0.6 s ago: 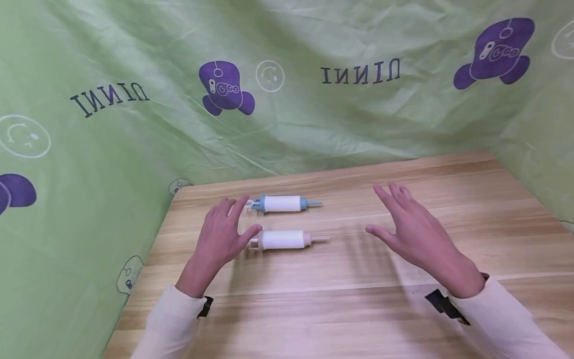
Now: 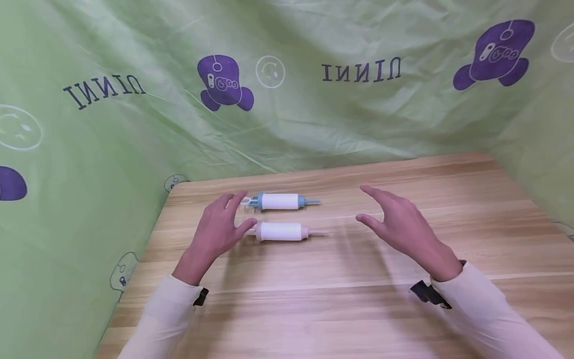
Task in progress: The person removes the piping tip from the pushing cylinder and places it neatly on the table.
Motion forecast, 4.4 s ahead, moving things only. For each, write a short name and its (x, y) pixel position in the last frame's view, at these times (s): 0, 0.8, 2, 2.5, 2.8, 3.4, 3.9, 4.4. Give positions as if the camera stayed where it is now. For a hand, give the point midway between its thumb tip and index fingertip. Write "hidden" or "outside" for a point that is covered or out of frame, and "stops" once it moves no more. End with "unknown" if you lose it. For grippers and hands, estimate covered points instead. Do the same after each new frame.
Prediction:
left hand: (250, 208) (247, 207) (243, 205) (248, 203) (247, 201) (255, 201) stops
right hand: (363, 203) (353, 203) (343, 198) (335, 197) (328, 197) (316, 197) (310, 197) (304, 199)

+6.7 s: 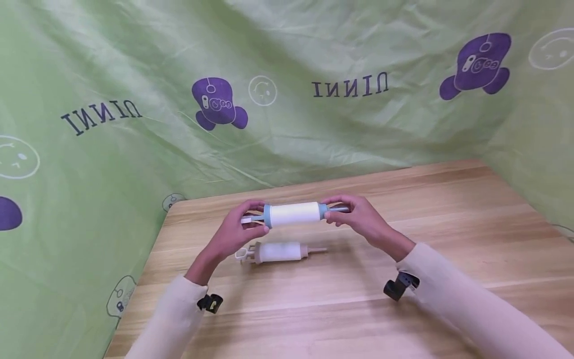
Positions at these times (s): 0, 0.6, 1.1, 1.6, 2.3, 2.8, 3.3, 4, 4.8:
white piping cylinder with blue plunger: (291, 214) (303, 235) (309, 244) (312, 247) (308, 247) stops
blue screw collar ring: (323, 210) (339, 230) (346, 239) (349, 242) (344, 242) stops
long thin blue piping tip: (338, 209) (355, 228) (363, 237) (366, 240) (363, 239) stops
left hand: (268, 218) (278, 241) (284, 248) (287, 251) (283, 250) stops
right hand: (324, 210) (339, 230) (347, 237) (349, 241) (346, 240) (346, 240) (344, 241) (344, 240) (343, 245)

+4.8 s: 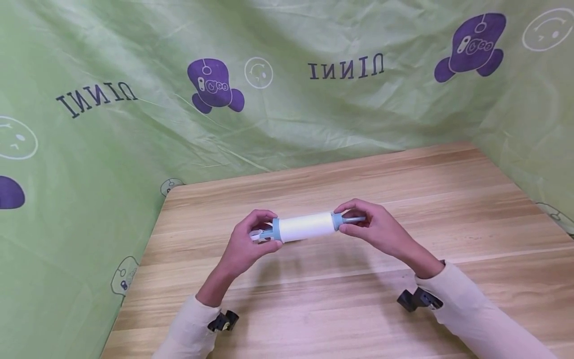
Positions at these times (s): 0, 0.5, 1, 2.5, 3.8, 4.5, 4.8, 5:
white piping cylinder with blue plunger: (302, 227) (303, 227) (303, 227) (302, 224) (290, 215) (276, 203) (272, 200) (272, 199)
left hand: (279, 232) (280, 232) (279, 230) (278, 228) (267, 221) (256, 209) (253, 206) (253, 205)

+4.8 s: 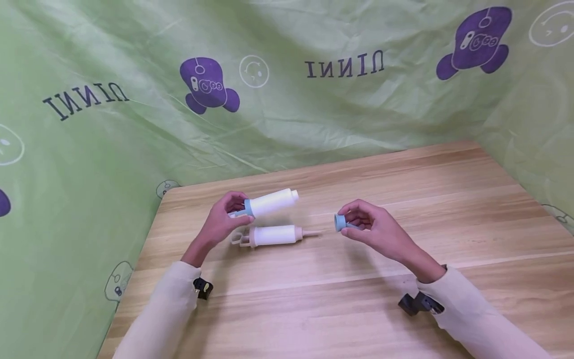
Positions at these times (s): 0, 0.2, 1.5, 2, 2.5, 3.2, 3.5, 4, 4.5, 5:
left hand: (249, 210) (249, 209) (250, 206) (251, 208) (251, 207) (235, 199) (224, 199) (231, 204) (252, 213) (269, 220)

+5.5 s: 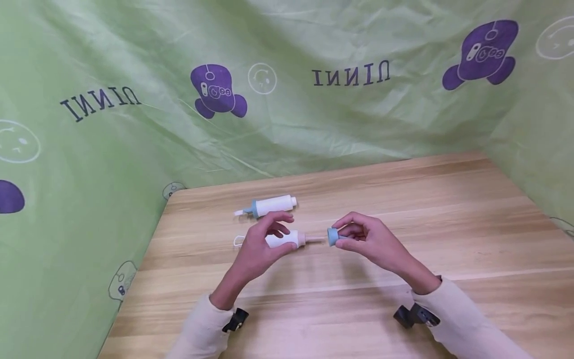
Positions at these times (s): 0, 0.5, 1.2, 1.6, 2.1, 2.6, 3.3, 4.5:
blue screw collar ring: (333, 236) (330, 237) (328, 239) (326, 240) stops
long thin blue piping tip: (343, 237) (341, 238) (338, 240) (336, 241) (336, 239) (332, 237) stops
left hand: (295, 233) (313, 237) (322, 243) (325, 244) (319, 241) stops

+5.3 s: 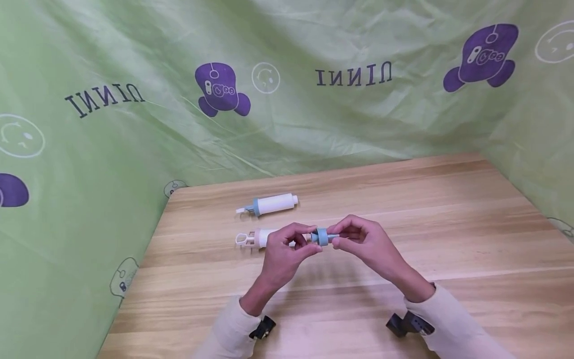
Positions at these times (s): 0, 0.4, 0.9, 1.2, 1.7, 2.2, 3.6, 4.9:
blue screw collar ring: (322, 236) (323, 238) (324, 238) (325, 236) (324, 238) (326, 236) (346, 205) (344, 198)
long thin blue piping tip: (331, 235) (330, 237) (318, 241) (319, 239) (319, 238) (320, 236) (317, 201) (329, 198)
left hand: (320, 240) (321, 242) (322, 240) (321, 239) (320, 240) (319, 240) (313, 206) (322, 200)
right hand: (333, 239) (328, 241) (325, 238) (326, 238) (327, 239) (329, 236) (348, 204) (345, 198)

